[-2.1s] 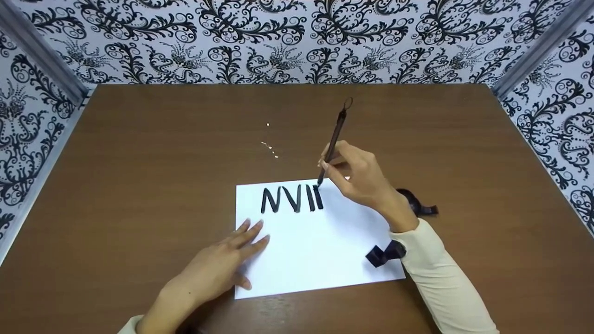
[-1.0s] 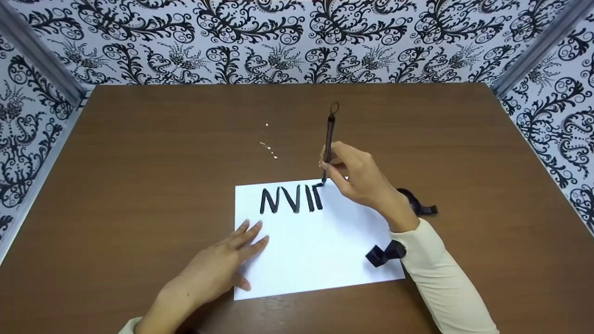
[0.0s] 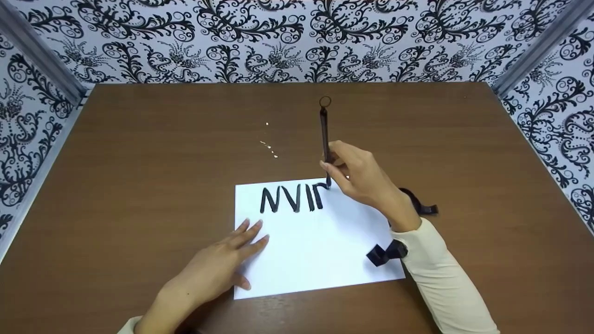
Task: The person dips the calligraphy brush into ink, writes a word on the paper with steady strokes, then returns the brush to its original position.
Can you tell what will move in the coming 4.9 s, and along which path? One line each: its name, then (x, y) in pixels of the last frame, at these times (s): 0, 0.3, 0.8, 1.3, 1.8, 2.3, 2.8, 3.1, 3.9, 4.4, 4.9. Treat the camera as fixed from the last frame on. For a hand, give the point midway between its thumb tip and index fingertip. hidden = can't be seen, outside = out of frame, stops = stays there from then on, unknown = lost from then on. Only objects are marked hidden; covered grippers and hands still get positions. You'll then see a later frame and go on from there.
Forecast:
dark calligraphy brush: (326, 146) (325, 146) (324, 147) (321, 150) (317, 153) (312, 157) (309, 160) (306, 160) (327, 150) (382, 147) (373, 150)
right hand: (324, 165) (324, 166) (324, 169) (323, 171) (320, 174) (315, 177) (313, 180) (311, 181) (324, 168) (367, 163) (360, 165)

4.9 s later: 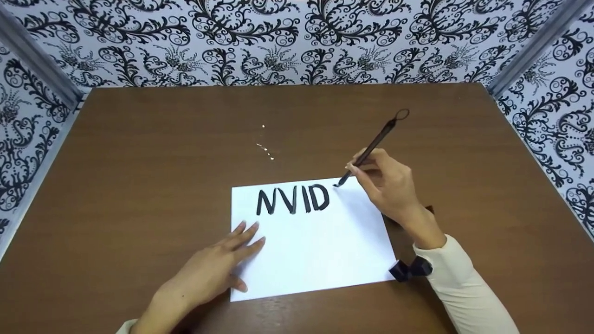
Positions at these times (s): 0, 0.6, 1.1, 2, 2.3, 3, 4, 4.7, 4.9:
dark calligraphy brush: (368, 151) (362, 154) (358, 157) (357, 156) (356, 157) (353, 159) (369, 150) (371, 148) (366, 150)
right hand: (355, 166) (351, 168) (348, 170) (347, 173) (347, 173) (346, 178) (360, 168) stops

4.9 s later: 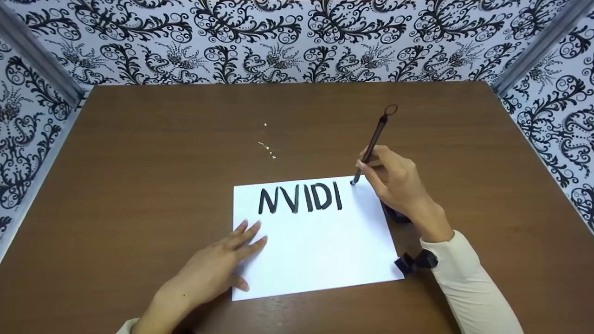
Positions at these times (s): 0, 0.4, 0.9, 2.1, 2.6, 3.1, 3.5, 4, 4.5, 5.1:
dark calligraphy brush: (369, 149) (367, 151) (364, 154) (356, 163) (354, 163) (372, 151) (379, 146) stops
right hand: (363, 164) (361, 165) (358, 168) (350, 181) (349, 183) (362, 168) (368, 161) stops

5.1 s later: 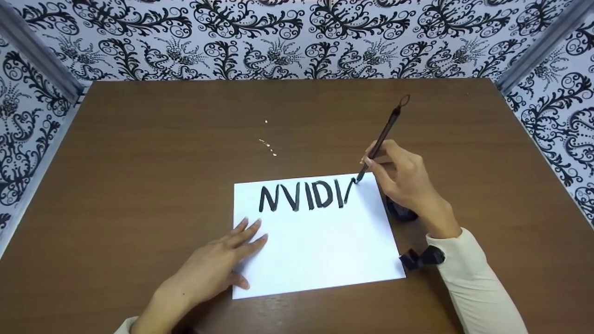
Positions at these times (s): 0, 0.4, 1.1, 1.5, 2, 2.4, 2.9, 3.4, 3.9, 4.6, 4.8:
dark calligraphy brush: (379, 144) (378, 144) (374, 149) (376, 148) (378, 147) (375, 148) (372, 150) (373, 149) (372, 148) (367, 154) (365, 154)
right hand: (369, 160) (369, 161) (368, 167) (369, 166) (367, 165) (364, 167) (363, 167) (365, 166) (367, 165) (363, 169) (360, 171)

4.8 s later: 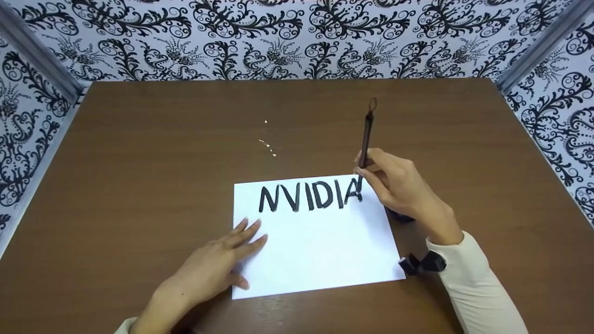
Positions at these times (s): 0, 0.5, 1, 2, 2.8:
dark calligraphy brush: (365, 154) (357, 158) (370, 153) (435, 177) (423, 187)
right hand: (360, 170) (354, 173) (358, 169) (434, 170) (421, 179)

